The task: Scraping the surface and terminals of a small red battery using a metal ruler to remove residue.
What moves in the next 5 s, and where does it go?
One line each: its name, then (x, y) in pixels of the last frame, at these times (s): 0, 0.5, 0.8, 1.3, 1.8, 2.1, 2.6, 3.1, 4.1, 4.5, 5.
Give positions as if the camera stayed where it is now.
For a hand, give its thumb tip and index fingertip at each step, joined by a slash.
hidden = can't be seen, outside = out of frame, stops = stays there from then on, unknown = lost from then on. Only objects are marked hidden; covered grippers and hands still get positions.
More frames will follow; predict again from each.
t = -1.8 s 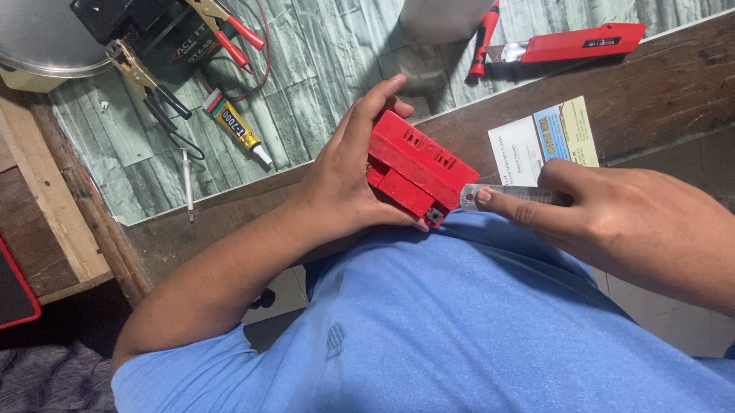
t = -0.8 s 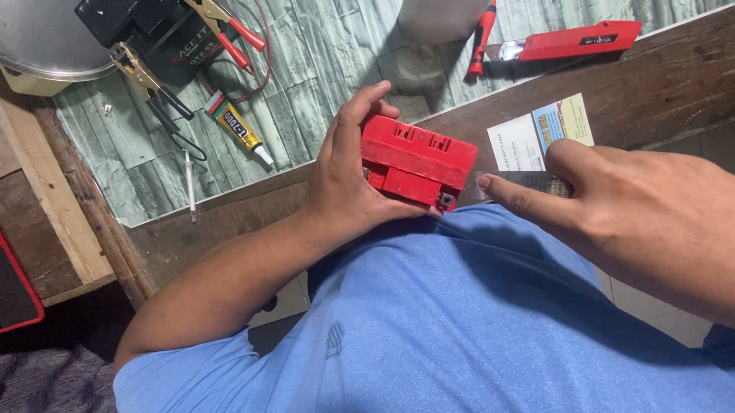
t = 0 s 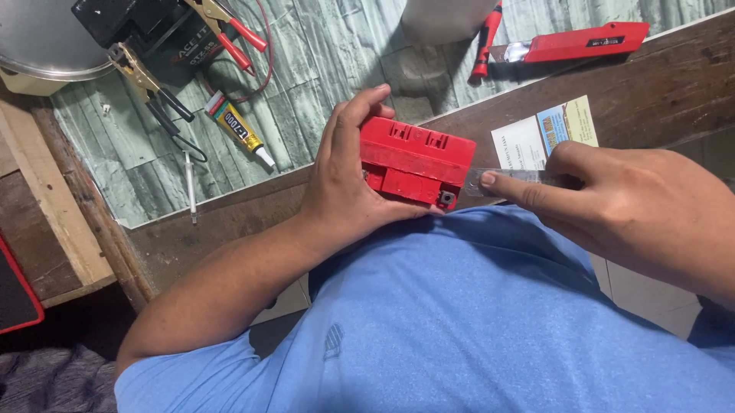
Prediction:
small red battery: (416, 163) (416, 165) (417, 167) (417, 168) (417, 169) (417, 166) (406, 158) (404, 156) (392, 156) stops
metal ruler: (540, 180) (531, 179) (535, 189) (533, 188) (544, 187) (559, 185) (639, 119) (654, 92) stops
left hand: (440, 213)/(381, 91) (440, 215)/(387, 93) (439, 213)/(405, 110) (439, 213)/(404, 113) (440, 213)/(405, 120) (442, 211)/(404, 120) (480, 216)/(459, 138) (506, 182)/(454, 177) (464, 175)/(457, 165) (461, 173)/(453, 169) (442, 174)/(446, 184)
right hand: (540, 202)/(491, 181) (562, 192)/(522, 149) (537, 201)/(507, 174) (521, 213)/(495, 171) (517, 206)/(502, 175) (505, 212)/(493, 162) (535, 148)/(516, 113) (536, 100)/(532, 60) (516, 95)/(520, 65) (514, 95)/(516, 59) (512, 94)/(515, 57)

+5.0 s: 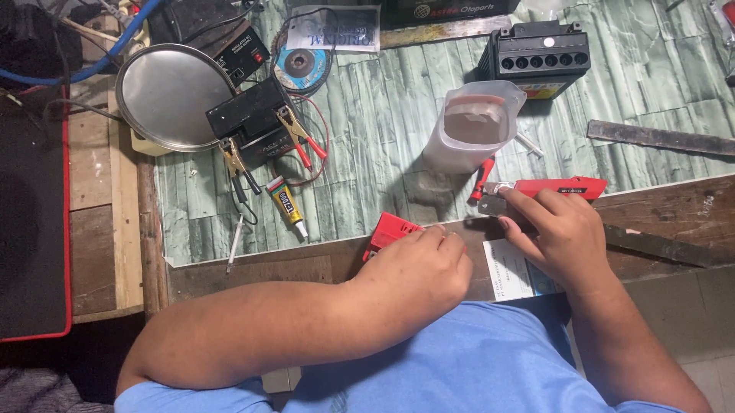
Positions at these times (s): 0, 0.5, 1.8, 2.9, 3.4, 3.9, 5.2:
left hand: (441, 267)/(443, 275) (442, 276)/(444, 276) (445, 275)/(446, 280) (446, 271)/(445, 282) (449, 280)/(445, 280) (480, 268)/(452, 261) (459, 279)/(449, 265)

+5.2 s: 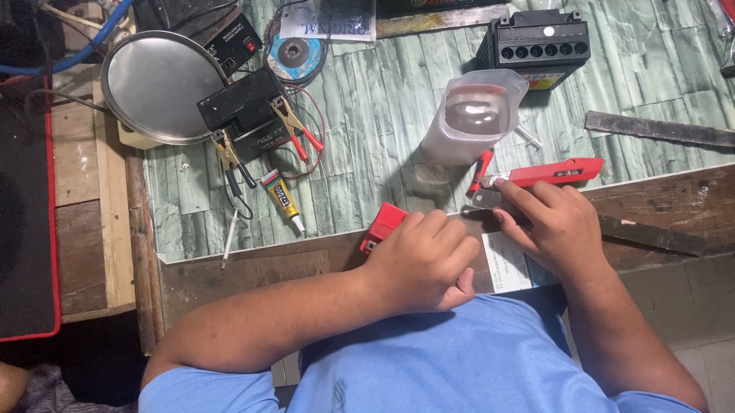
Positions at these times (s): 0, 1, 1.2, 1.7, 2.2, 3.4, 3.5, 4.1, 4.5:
metal ruler: (606, 226) (613, 227) (623, 234) (552, 226) (545, 216) (538, 230) (537, 230) (530, 232) (531, 243)
left hand: (462, 271)/(451, 258) (391, 294)/(404, 195) (380, 300)/(398, 188) (390, 288)/(400, 193) (398, 287)/(406, 191) stops
right hand: (498, 208)/(501, 182) (508, 210)/(513, 179) (520, 208)/(524, 179) (461, 233)/(449, 202) (449, 231)/(445, 201) (449, 246)/(455, 223) (448, 247)/(461, 226) (453, 241)/(443, 218) (449, 260)/(450, 238)

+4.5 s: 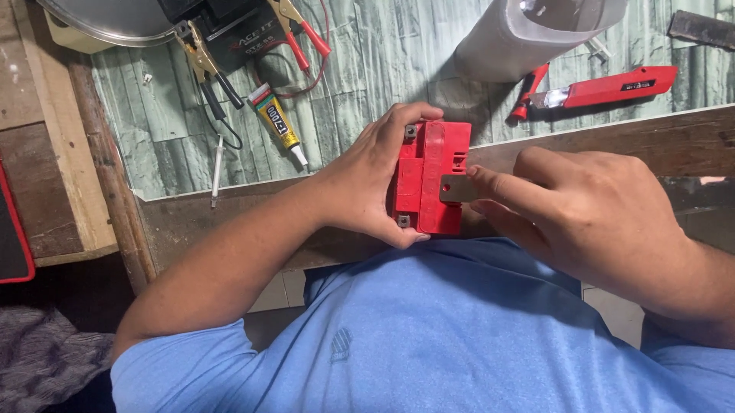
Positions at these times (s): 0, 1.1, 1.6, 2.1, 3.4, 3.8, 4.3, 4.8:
small red battery: (432, 178) (432, 176) (434, 177) (446, 190) (438, 185) stops
metal ruler: (597, 190) (578, 207) (595, 201) (596, 207) (590, 185) (576, 214) (579, 236) (614, 229)
left hand: (423, 238)/(436, 117) (423, 238)/(434, 116) (412, 259)/(423, 98) (447, 239)/(445, 109) (426, 228)/(457, 131) (432, 224)/(453, 134) (433, 223)/(444, 132) (439, 224)/(425, 135)
right hand: (484, 207)/(489, 181) (474, 224)/(471, 197) (514, 212)/(514, 176) (529, 221)/(523, 189) (506, 228)/(496, 202) (523, 235)/(510, 201) (520, 235)/(516, 211) (523, 230)/(536, 237)

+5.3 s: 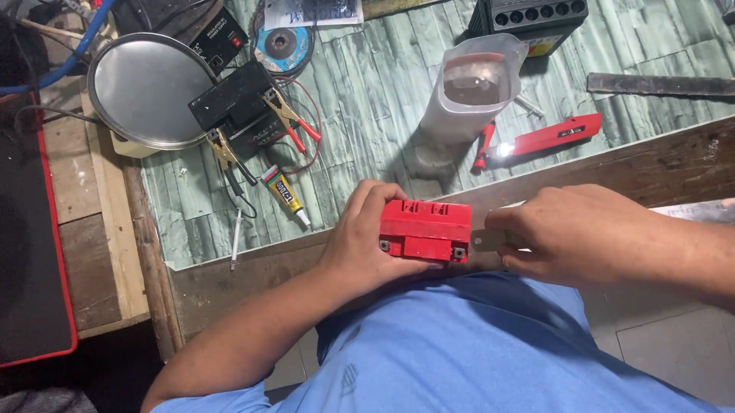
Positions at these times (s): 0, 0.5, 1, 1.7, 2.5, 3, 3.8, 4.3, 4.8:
metal ruler: (609, 225) (574, 239) (564, 237) (561, 234) stops
left hand: (433, 265)/(403, 200) (438, 267)/(405, 201) (438, 266)/(407, 201) (439, 267)/(407, 201) (439, 267)/(405, 201) (439, 266)/(406, 201) (440, 267)/(405, 200) (438, 266)/(404, 200) (399, 265)/(403, 205)
right hand: (498, 258)/(513, 249) (487, 245)/(522, 257) (484, 239)/(523, 262) (484, 235)/(514, 259) (481, 236)/(511, 253) (479, 236)/(518, 254) (476, 231)/(516, 245) (485, 230)/(496, 237) (491, 229)/(521, 241)

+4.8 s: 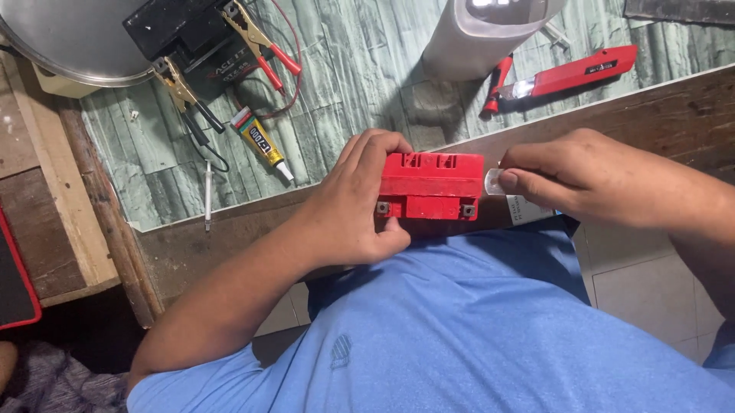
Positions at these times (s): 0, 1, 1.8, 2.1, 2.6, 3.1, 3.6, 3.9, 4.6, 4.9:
small red battery: (431, 186) (440, 192) (456, 196) stops
metal ruler: (591, 184) (591, 190) (590, 182) (593, 173) (607, 162) (627, 167) (616, 158) (623, 171) (622, 175) (618, 202)
left hand: (402, 225)/(407, 155) (453, 254)/(412, 171) (448, 273)/(444, 144) (440, 257)/(446, 154) (458, 261)/(428, 122) (464, 257)/(443, 131) (464, 254)/(440, 131) (465, 256)/(438, 131) (465, 255)/(438, 130) (465, 250)/(436, 131)
right hand: (507, 182)/(538, 196) (505, 176)/(535, 198) (497, 162)/(526, 188) (500, 158)/(530, 177) (495, 160)/(540, 175) (483, 153)/(530, 166) (485, 146)/(514, 161) (495, 156)/(529, 174) (481, 168)/(523, 179) (487, 171)/(522, 193)

